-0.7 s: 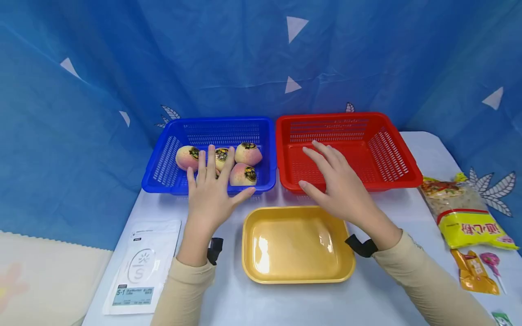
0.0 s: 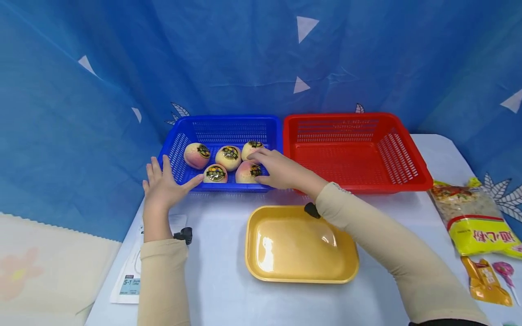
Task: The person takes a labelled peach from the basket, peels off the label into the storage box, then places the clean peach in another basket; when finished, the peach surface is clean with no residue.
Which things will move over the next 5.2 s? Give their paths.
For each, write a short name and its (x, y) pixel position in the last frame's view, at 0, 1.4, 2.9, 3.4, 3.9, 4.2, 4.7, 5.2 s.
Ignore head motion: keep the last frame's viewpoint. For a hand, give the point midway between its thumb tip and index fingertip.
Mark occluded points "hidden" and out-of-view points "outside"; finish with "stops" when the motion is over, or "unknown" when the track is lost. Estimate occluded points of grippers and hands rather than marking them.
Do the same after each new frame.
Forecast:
pink and yellow peach: (248, 173) (242, 171) (302, 166) (319, 178) (319, 187) (318, 189) (318, 193) (321, 199)
black and gold label: (255, 171) (242, 168) (301, 168) (317, 180) (316, 189) (313, 192) (313, 196) (314, 202)
left hand: (179, 165) (175, 170) (174, 170) (198, 163) (295, 185) (307, 189) (309, 197) (312, 205)
right hand: (251, 170) (234, 167) (293, 165) (309, 176) (311, 187) (308, 191) (306, 194) (309, 200)

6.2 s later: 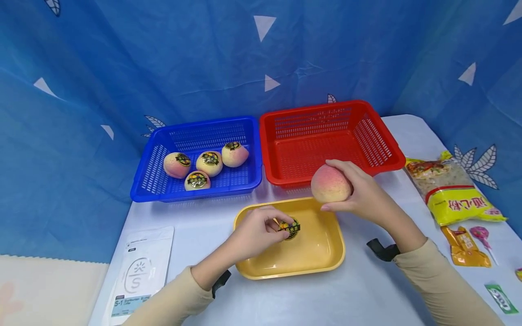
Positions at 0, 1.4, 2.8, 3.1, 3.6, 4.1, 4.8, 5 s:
pink and yellow peach: (330, 185) (346, 177) (344, 139) (344, 139) (347, 138) (346, 139) (352, 149) (352, 149)
black and gold label: (289, 228) (304, 241) stops
left hand: (292, 233) (301, 211) unknown
right hand: (324, 185) (342, 175) (342, 134) (343, 133) (346, 135) (347, 134) (305, 133) (277, 145)

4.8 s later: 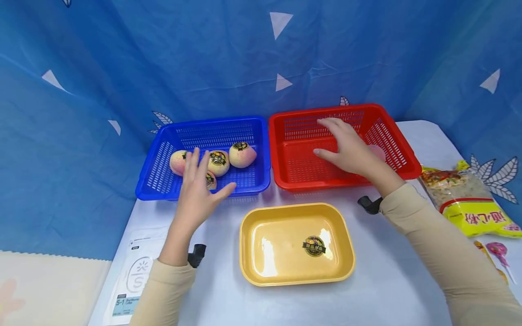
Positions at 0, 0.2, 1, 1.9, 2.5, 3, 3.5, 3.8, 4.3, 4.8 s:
pink and yellow peach: (206, 181) (206, 181) (206, 181) (201, 179) (202, 179) (204, 181) (209, 177) (212, 166) (235, 156) (269, 169)
black and gold label: (209, 179) (209, 179) (209, 179) (199, 178) (201, 179) (203, 179) (206, 175) (209, 163) (230, 152) (265, 166)
left hand: (219, 167) (186, 168) (165, 179) stops
right hand: (318, 137) (288, 148) (215, 169) (197, 177) (197, 179) (200, 177) (204, 177) (206, 168) (227, 154) (262, 170)

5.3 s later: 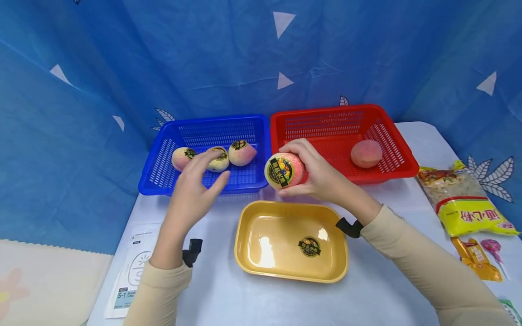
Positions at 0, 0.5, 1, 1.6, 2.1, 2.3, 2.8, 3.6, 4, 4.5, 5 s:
pink and yellow peach: (285, 172) (289, 179) (291, 181) (320, 176) (326, 177) (327, 178) (332, 175) (344, 153) (337, 151) (334, 149) (329, 156)
black and gold label: (280, 171) (284, 181) (287, 186) (289, 231) (304, 244) (304, 248) (299, 246) stops
left hand: (223, 162) (282, 177) (284, 184) (290, 228) (303, 244) (302, 246) (303, 238) (279, 180) (285, 170) (286, 170) unknown
right hand: (278, 175) (282, 182) (283, 185) (315, 178) (321, 180) (322, 179) (327, 176) (340, 149) (333, 148) stops

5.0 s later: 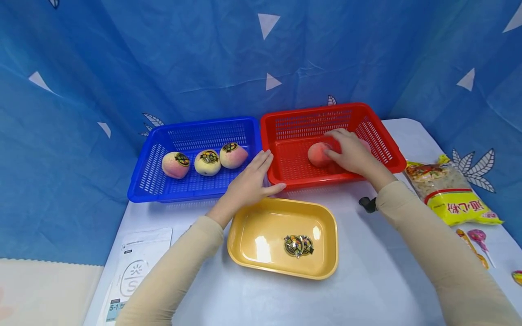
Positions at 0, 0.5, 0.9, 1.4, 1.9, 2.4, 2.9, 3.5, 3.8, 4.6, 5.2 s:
pink and yellow peach: (233, 156) (233, 156) (233, 156) (233, 156) (233, 156) (233, 156) (233, 156) (232, 156) (231, 157) (230, 163) (223, 153)
black and gold label: (230, 148) (230, 148) (230, 148) (230, 148) (230, 148) (230, 148) (230, 148) (228, 148) (228, 151) (227, 163) (217, 152)
yellow plastic storage box: (282, 238) (282, 238) (283, 238) (290, 237) stops
right hand: (325, 144) (316, 202) (313, 211) (315, 207) (312, 205) (282, 167) (242, 151) (230, 149) (229, 152) (226, 164) (217, 152)

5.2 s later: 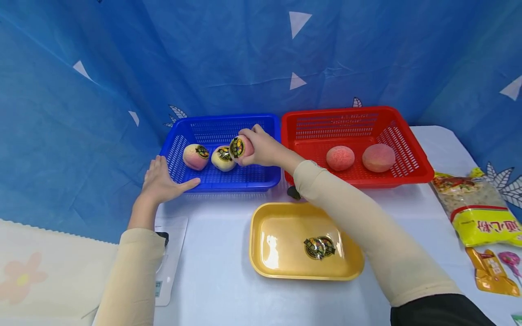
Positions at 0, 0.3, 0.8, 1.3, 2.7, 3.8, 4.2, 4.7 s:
pink and yellow peach: (242, 149) (251, 145) (285, 151) (299, 164) (298, 173) (331, 176) (334, 180) (358, 163)
black and gold label: (237, 148) (245, 144) (281, 150) (295, 164) (293, 180) (305, 244) (306, 250) (307, 250)
right hand: (236, 148) (244, 145) (278, 149) (291, 163) (291, 174) (325, 177) (329, 181) (355, 161)

